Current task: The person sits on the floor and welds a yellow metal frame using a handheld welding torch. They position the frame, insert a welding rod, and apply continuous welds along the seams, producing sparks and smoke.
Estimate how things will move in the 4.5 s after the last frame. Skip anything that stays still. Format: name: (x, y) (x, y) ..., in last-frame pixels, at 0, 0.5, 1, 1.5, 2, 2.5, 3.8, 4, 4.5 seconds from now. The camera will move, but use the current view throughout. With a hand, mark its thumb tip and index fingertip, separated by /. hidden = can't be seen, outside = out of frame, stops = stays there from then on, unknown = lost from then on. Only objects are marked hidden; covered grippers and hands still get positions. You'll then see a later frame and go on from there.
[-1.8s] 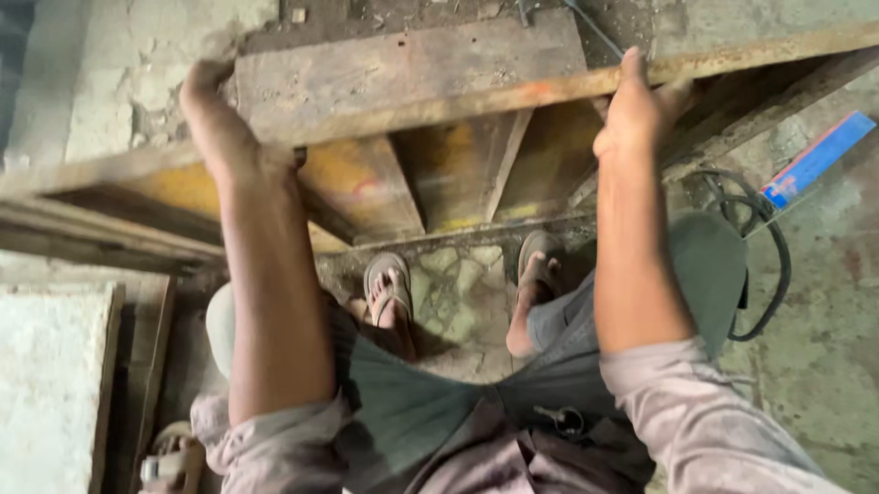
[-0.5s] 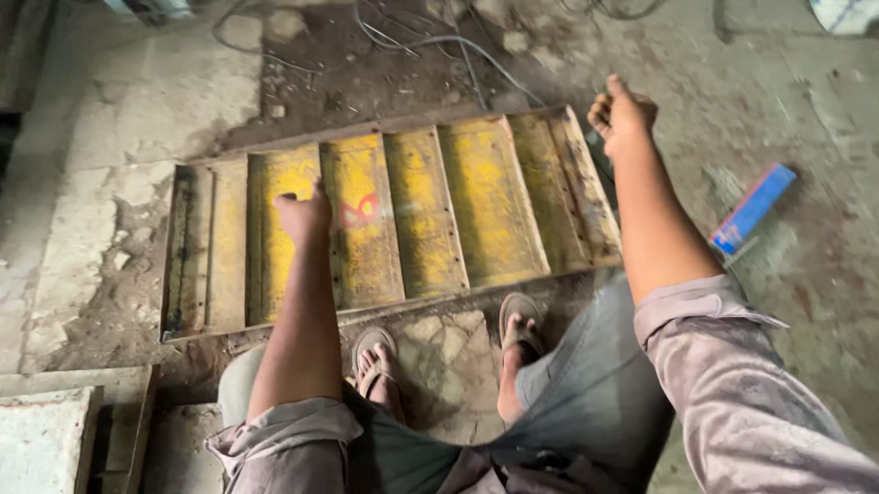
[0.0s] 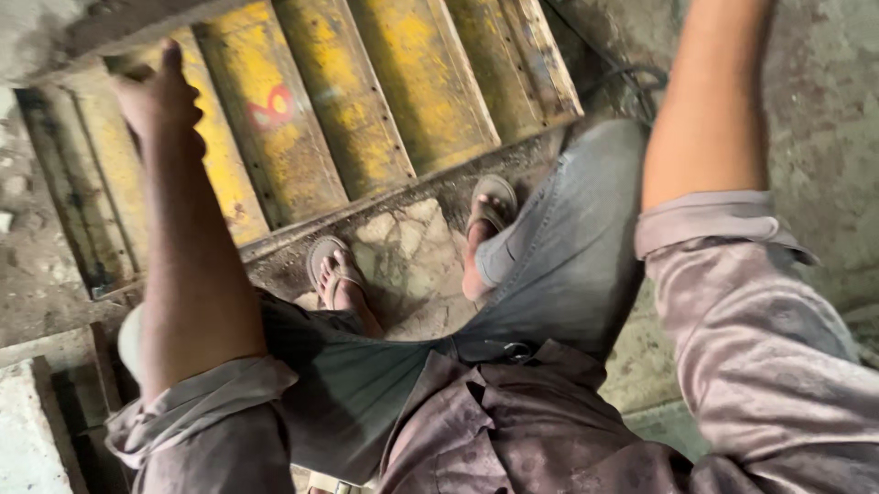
welding torch with rod and cable: hidden (654, 156) (654, 156) (635, 159) (577, 14) (502, 103) (539, 96) (535, 96) (530, 106)
left hand: (173, 23)/(147, 51) (333, 19)/(319, 27) (469, 141)/(440, 136) (467, 142)/(445, 135) (546, 75)/(524, 104) (535, 107)/(550, 116) (550, 128)/(548, 126) (552, 132)/(554, 139) (544, 127)/(530, 158)
right hand: outside (751, 102)/(755, 121) (629, 163)/(667, 174) (611, 170)/(656, 172) (579, 38)/(600, 0) (516, 132)/(526, 119) (536, 123)/(555, 89) (534, 122)/(552, 87) (529, 121)/(545, 83)

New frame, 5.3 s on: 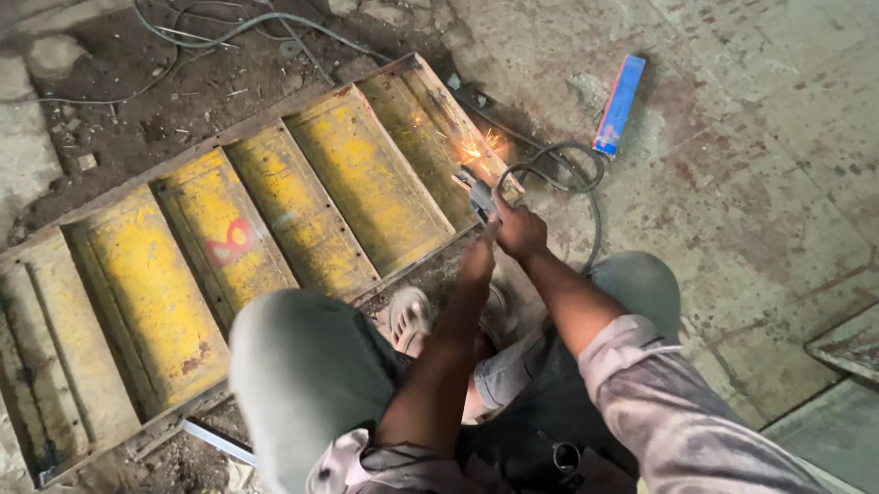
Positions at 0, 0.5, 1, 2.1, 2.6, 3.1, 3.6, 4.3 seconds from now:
welding torch with rod and cable: (481, 196) (521, 173) (559, 163) (488, 221) (495, 219) stops
left hand: (494, 217)/(501, 223) (506, 223)/(500, 240) (536, 227)/(526, 254) (531, 230)/(538, 233) (532, 231)/(541, 235) (530, 231)/(536, 227) (534, 233)/(527, 235) (532, 236)/(535, 231)
right hand: (487, 213)/(486, 177) (513, 180)/(534, 165) (569, 186)/(580, 155) (511, 237)/(501, 218) (515, 233)/(507, 213) (513, 222)/(527, 213) (513, 232)/(507, 210) (514, 238)/(508, 213)

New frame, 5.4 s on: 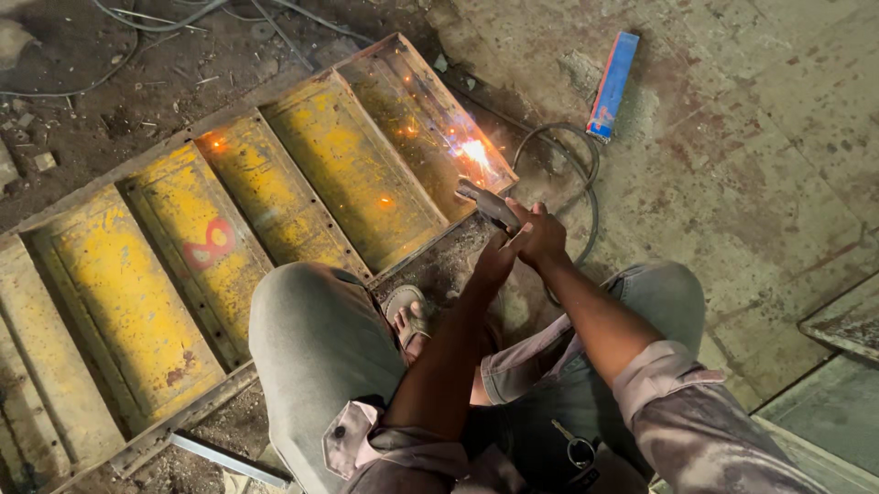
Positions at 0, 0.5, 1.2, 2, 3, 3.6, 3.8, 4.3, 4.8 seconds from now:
welding torch with rod and cable: (490, 206) (490, 202) (465, 183) (442, 145) stops
left hand: (526, 229)/(532, 231) (516, 212)/(522, 216) (515, 203)/(509, 181) (479, 166)/(467, 166) (466, 162)/(471, 156) stops
right hand: (511, 224)/(506, 195) (515, 220)/(508, 201) (496, 193)/(485, 170) (459, 159)/(456, 133) (458, 171)/(454, 147) stops

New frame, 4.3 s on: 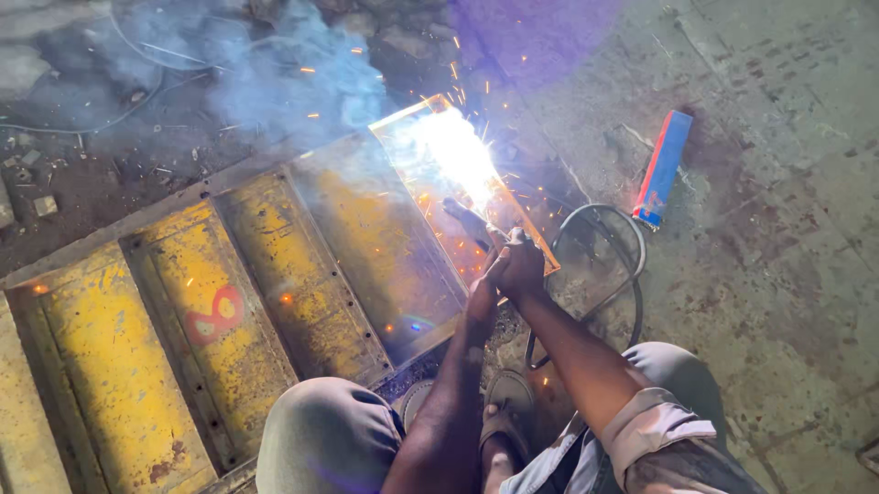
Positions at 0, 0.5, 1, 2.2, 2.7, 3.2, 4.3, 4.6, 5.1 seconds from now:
welding torch with rod and cable: (474, 225) (473, 225) (465, 217) (455, 147) (455, 142) (454, 146) (453, 147) (455, 145) (467, 140)
left hand: (502, 254)/(503, 239) (505, 254)/(506, 241) (504, 253)/(499, 234) (517, 208)/(476, 159) (516, 214)/(479, 167) (512, 210)/(478, 175) (491, 209)/(452, 197) (490, 218)/(455, 203) (485, 227)/(452, 207)
right hand: (497, 250)/(491, 225) (493, 249)/(490, 224) (491, 245)/(486, 220) (473, 167)/(470, 141) (470, 161)/(472, 137) (471, 170)/(471, 145) (467, 166)/(469, 142) (470, 170)/(473, 147) (467, 152)/(482, 135)

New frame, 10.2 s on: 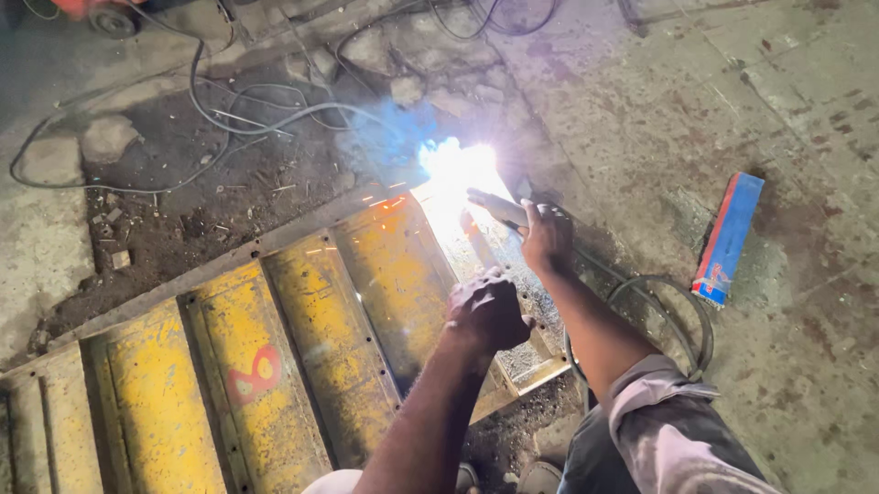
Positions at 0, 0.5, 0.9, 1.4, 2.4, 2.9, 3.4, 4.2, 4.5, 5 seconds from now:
welding torch with rod and cable: (501, 209) (495, 223) (501, 227) stops
left hand: (534, 322)/(504, 299) (544, 327)/(530, 303) (533, 335)/(525, 313) (531, 356)/(511, 328) (533, 341)/(518, 322) (535, 344)/(516, 312) (535, 343)/(515, 312) (531, 345)/(516, 317) (531, 345)/(519, 319) (537, 348)/(525, 331)
right hand: (521, 225)/(525, 199) (518, 245)/(517, 221) (520, 247)/(520, 226) (520, 243)/(517, 224) stops

